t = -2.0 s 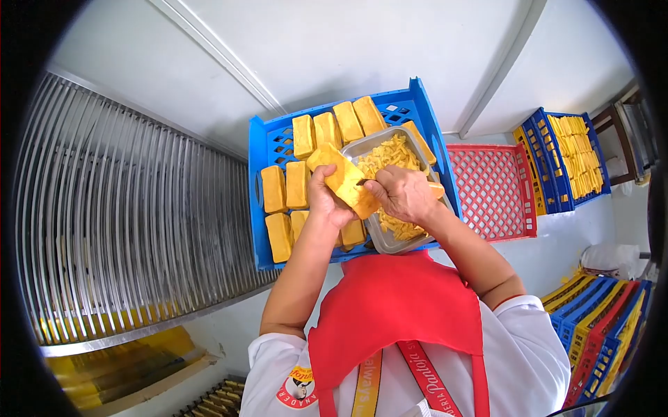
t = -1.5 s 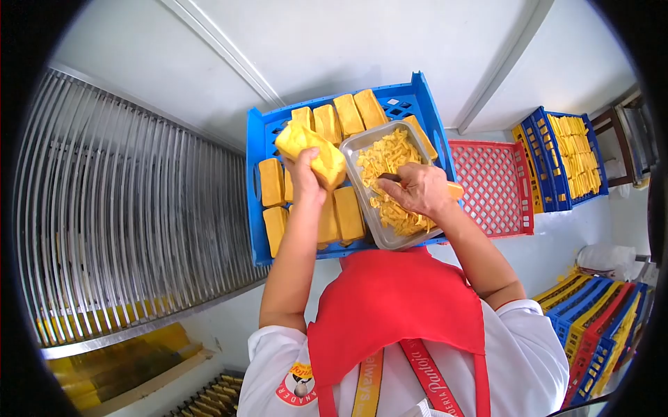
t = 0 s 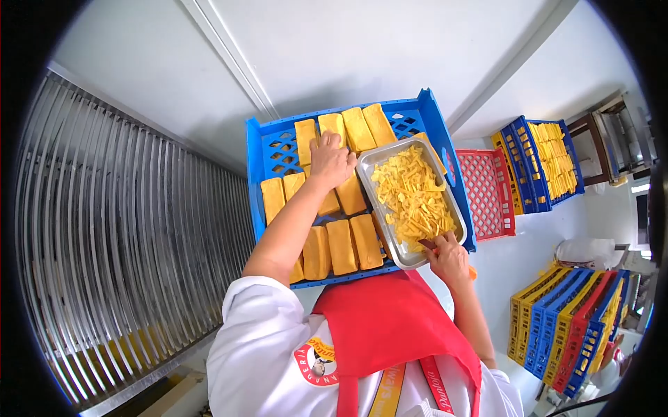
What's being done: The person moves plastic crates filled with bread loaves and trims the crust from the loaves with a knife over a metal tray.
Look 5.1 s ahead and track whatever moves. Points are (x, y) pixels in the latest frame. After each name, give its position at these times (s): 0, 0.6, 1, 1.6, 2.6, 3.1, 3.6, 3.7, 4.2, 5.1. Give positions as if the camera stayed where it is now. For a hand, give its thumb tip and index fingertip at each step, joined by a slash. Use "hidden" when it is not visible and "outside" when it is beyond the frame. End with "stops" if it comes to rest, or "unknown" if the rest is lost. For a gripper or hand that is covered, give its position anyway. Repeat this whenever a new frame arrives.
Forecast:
orange-handled knife: (455, 261) (450, 258) (452, 257) (453, 249) (455, 260) (460, 229) (447, 211) (441, 218) (458, 223) (445, 267)
yellow bread loaf: (306, 141) (301, 142) (298, 146) (334, 136) (396, 203) (411, 218) (380, 212) (370, 201) (390, 200) (378, 202)
yellow bread loaf: (332, 129) (330, 125) (330, 133) (352, 146) (407, 230) (420, 248) (397, 222) (389, 227) (405, 233) (417, 197)
left hand: (358, 155)/(342, 154) (345, 131)/(309, 117) (340, 144)/(309, 119) (347, 164)/(302, 105) (407, 237)/(395, 195) (413, 253)/(416, 205) (398, 227)/(378, 184) (369, 196)/(378, 184) (387, 185)/(409, 190) (377, 206)/(396, 186)
right hand: (428, 250)/(435, 244) (427, 250)/(434, 246) (427, 250)/(433, 245) (432, 219)/(434, 226) (430, 224)/(427, 244) (433, 218)/(432, 224) (436, 207)/(435, 218) (436, 213)/(437, 220) (431, 218)/(439, 220) (434, 208)/(429, 245)

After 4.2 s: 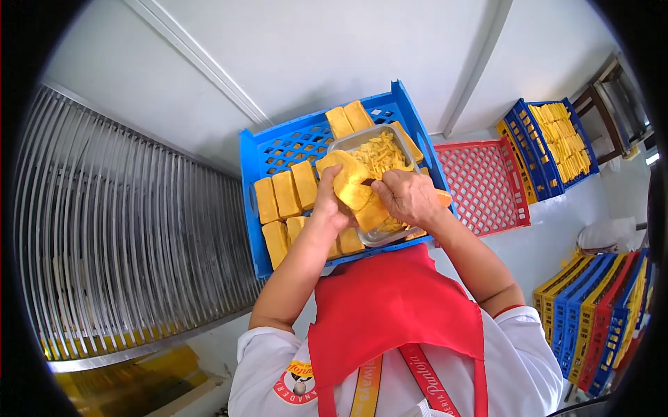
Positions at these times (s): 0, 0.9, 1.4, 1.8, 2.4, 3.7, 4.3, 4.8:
orange-handled knife: (409, 191) (399, 236) (400, 193) (406, 220) (399, 191) (446, 243) (354, 235) (461, 205)
metal tray of crust trimmings: (380, 183) (380, 183) (380, 183) (380, 183) (380, 183) (378, 185) (300, 213) (301, 209)
yellow bread loaf: (347, 179) (330, 180) (328, 182) (331, 186) (318, 178) (264, 159) (267, 154) (267, 154)
yellow bread loaf: (368, 211) (371, 173) (364, 180) (367, 181) (352, 170) (288, 147) stops
left hand: (336, 164)/(365, 168) (322, 180)/(343, 164) (306, 180)/(334, 161) (309, 184)/(333, 163) (306, 178)/(332, 160) (297, 144)/(276, 134) (290, 191)/(276, 176) (358, 228)/(358, 210)
right hand: (376, 187)/(390, 191) (376, 177)/(379, 215) (388, 180)/(391, 193) (381, 180)/(385, 202) (369, 198)/(392, 192) (423, 215)/(430, 213) (340, 245)/(349, 232) (441, 181)/(444, 187)

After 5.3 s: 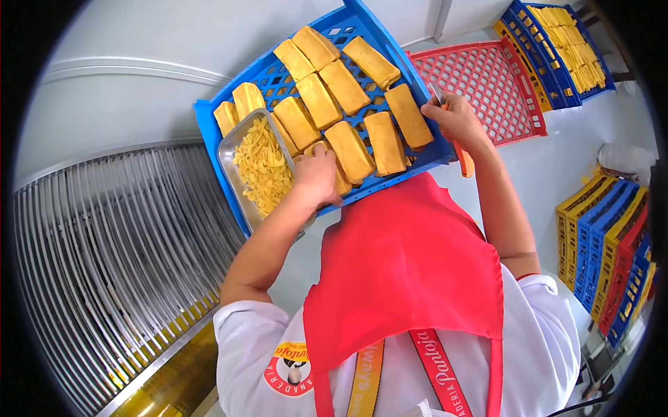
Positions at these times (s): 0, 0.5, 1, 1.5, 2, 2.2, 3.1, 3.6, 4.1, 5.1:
orange-handled knife: (454, 136) (455, 137) (454, 136) (443, 148) (443, 151) (443, 151) (447, 157) (445, 157) (416, 145) (263, 171)
yellow bread loaf: (316, 188) (316, 188) (316, 188) (316, 188) (306, 164) (309, 171) (311, 177) stops
yellow bread loaf: (318, 101) (318, 101) (318, 101) (318, 101) (318, 101) (318, 101) (318, 101) (313, 101) (318, 98) (255, 165)
left hand: (331, 198)/(325, 162) (317, 172)/(314, 142) (347, 183)/(327, 156) (318, 188)/(324, 158) (318, 187)/(320, 160) (324, 194)/(325, 164) (323, 118)/(308, 99) (348, 82)/(313, 78) (298, 87)/(288, 85) (226, 159)/(234, 154)
right hand: (424, 107)/(432, 113) (422, 108)/(430, 112) (426, 100)/(432, 108) (409, 124)/(416, 125) (410, 129)/(417, 131) (412, 131)/(417, 132) (418, 126)/(420, 129) (418, 118)/(423, 130) (399, 121)/(398, 132) (243, 182)/(267, 174)

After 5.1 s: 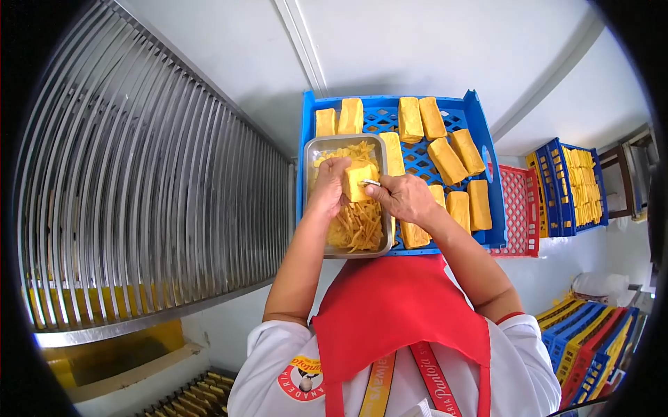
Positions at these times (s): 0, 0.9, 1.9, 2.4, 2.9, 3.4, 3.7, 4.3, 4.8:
orange-handled knife: (391, 190) (378, 214) (392, 202) (407, 197) (386, 200) (430, 209) (464, 213) (476, 209) (475, 209)
yellow bread loaf: (360, 181) (353, 173) (343, 178) (356, 187) (355, 181) (380, 104) (377, 110) (380, 124) (385, 129)
left hand: (348, 158)/(344, 159) (331, 164)/(339, 159) (345, 188)/(329, 162) (350, 196)/(350, 172) (353, 191)/(342, 169) (390, 107)/(355, 78) (391, 107)/(373, 85) (366, 120)/(348, 101) (390, 121)/(387, 105)
right hand: (370, 188)/(386, 194) (349, 215)/(374, 210) (373, 190)/(389, 204) (378, 185)/(396, 195) (364, 195)/(379, 213) (417, 213)/(428, 214) (455, 214)/(463, 218) (470, 211)/(475, 218) (469, 210)/(475, 217)

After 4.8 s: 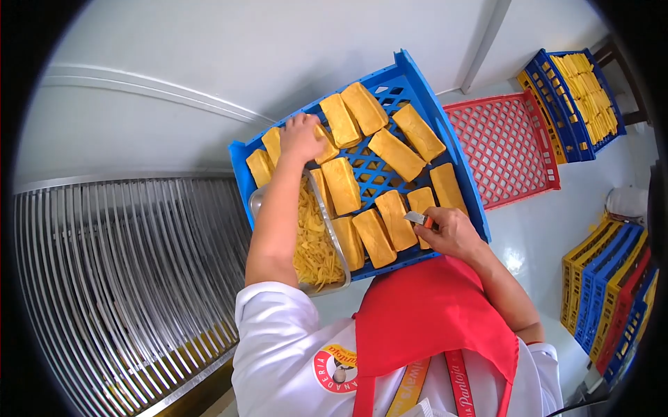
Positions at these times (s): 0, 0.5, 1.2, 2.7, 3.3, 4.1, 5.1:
orange-handled knife: (429, 222) (427, 222) (330, 232) (309, 260) (311, 253) hidden (329, 261)
yellow bread loaf: (318, 143) (294, 142) stops
yellow bread loaf: (340, 120) (341, 120) (297, 238) (271, 251) (260, 253) (288, 271) (248, 246)
left hand: (315, 138)/(306, 121) (346, 125)/(320, 104) (268, 228)/(290, 224) (273, 272)/(267, 240) (277, 269)/(257, 252) (292, 273)/(269, 265) (258, 256)/(215, 242)
right hand: (419, 228)/(431, 230) (418, 229)/(429, 228) (319, 265)/(332, 231) (285, 260)/(312, 260) (296, 260)/(324, 257) (286, 285)/(316, 278) (321, 278)/(329, 255)

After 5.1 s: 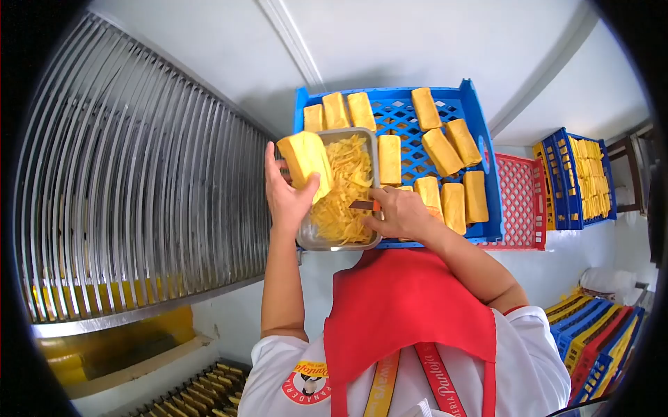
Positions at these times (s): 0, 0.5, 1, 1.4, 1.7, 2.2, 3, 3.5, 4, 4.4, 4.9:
orange-handled knife: (380, 206) (482, 207) (495, 206) (474, 178) (403, 177) (375, 200) (363, 194) (378, 205) (447, 209) (483, 214) (478, 187)
yellow bread loaf: (306, 165) (391, 111) (385, 115) stops
yellow bread loaf: (426, 108) (426, 108) (424, 106) (408, 140) (362, 174) (330, 179) (325, 192) (310, 169) (411, 93) (415, 114) (415, 114)
left hand: (316, 176)/(277, 144) (402, 112)/(387, 93) (435, 105)/(410, 89) (401, 120)/(414, 126) (354, 153)/(366, 157) (325, 168)/(332, 163) (328, 197)/(315, 177) (315, 181)/(299, 155) (421, 105)/(396, 65) (433, 139)/(450, 126) (420, 161)/(421, 131)
right hand: (367, 221)/(380, 202) (473, 209)/(480, 211) (490, 204)/(489, 209) (452, 165)/(459, 173) (380, 175)/(394, 176) (340, 209)/(366, 202) (335, 189)/(357, 196) (342, 225)/(364, 210) (432, 215)/(445, 214) (472, 217)/(482, 218) (468, 178)/(472, 190)

